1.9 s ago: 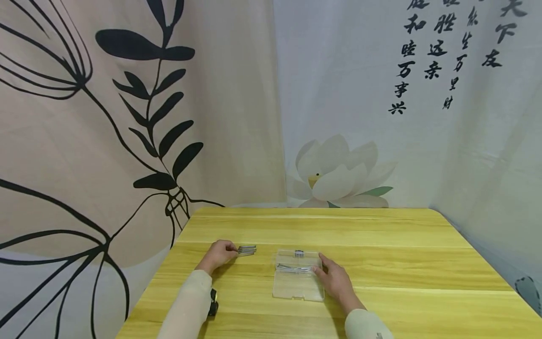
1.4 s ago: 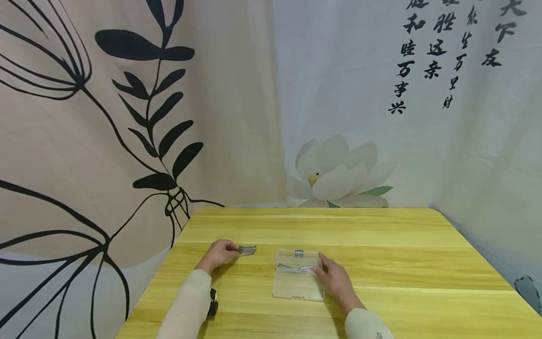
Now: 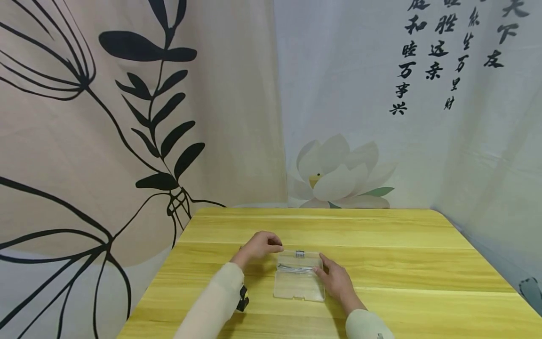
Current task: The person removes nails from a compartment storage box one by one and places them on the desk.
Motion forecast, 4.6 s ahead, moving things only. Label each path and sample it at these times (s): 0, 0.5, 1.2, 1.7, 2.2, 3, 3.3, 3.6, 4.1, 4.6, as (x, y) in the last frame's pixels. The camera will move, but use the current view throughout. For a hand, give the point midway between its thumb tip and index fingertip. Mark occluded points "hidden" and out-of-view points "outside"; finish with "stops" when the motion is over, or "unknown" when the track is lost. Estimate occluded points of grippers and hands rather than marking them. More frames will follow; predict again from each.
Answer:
thin silver nail: hidden hidden hidden hidden hidden hidden hidden (296, 253) (286, 250) (272, 247)
left hand: (278, 247) (292, 257) (295, 263) (294, 265) (295, 267) (294, 267) (291, 263) (286, 255) (274, 250) (261, 247)

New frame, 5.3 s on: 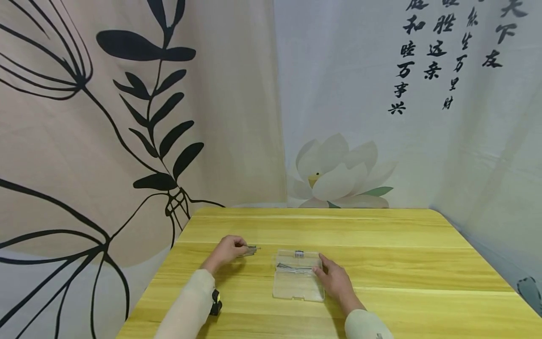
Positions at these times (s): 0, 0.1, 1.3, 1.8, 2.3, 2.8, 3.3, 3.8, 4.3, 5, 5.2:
thin silver nail: (253, 248) (251, 249) (244, 258) stops
left hand: (243, 249) (242, 249) (235, 256) (234, 255) (233, 255) (240, 248) (258, 246) (274, 249) (291, 256) (294, 261) (295, 263)

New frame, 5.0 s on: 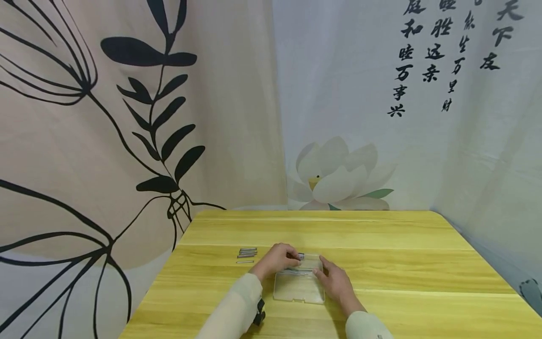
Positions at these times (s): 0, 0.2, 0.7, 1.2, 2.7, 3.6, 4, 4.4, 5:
thin silver nail: hidden hidden hidden hidden hidden (297, 254) (284, 251) (264, 249) (250, 250)
left hand: (295, 262) (296, 264) (294, 265) (294, 267) (293, 269) (290, 254) (276, 251) (258, 248) (242, 251)

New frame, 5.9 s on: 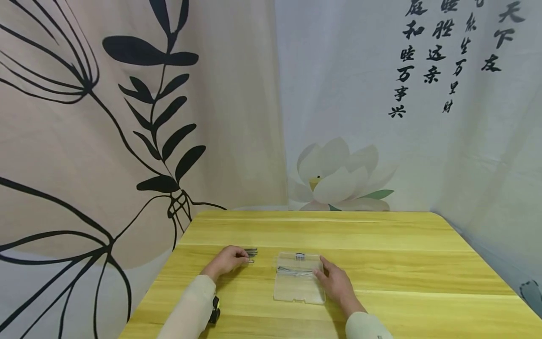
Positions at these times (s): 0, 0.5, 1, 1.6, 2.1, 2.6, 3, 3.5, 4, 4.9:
left hand: (244, 261) (243, 261) (245, 256) (257, 250) (270, 251) (283, 254) (292, 260) (294, 263) stops

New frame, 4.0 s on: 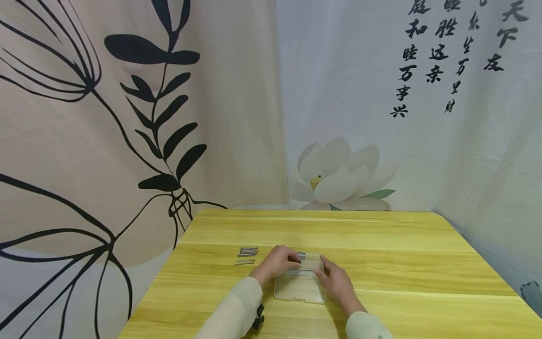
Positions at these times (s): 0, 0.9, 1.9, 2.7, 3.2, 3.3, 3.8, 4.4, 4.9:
thin silver nail: hidden hidden hidden hidden hidden hidden (296, 252) (271, 247) (257, 247)
left hand: (295, 265) (296, 265) (298, 269) (297, 269) (296, 267) (295, 265) (286, 252) (260, 247) (247, 249)

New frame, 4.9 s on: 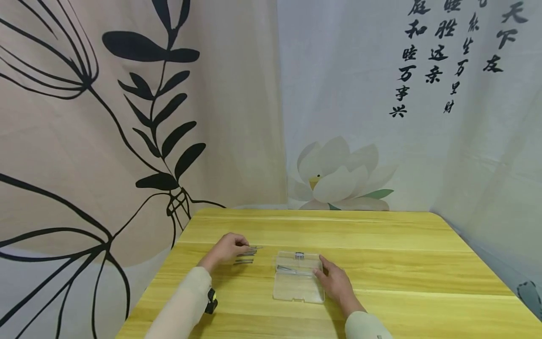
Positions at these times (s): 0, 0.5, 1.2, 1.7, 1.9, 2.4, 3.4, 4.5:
thin silver nail: (256, 247) (246, 252) (243, 264) (243, 265) (243, 265) (243, 266) hidden hidden
left hand: (245, 249) (236, 254) (234, 262) (233, 265) (233, 265) (240, 258) (266, 249) (278, 263)

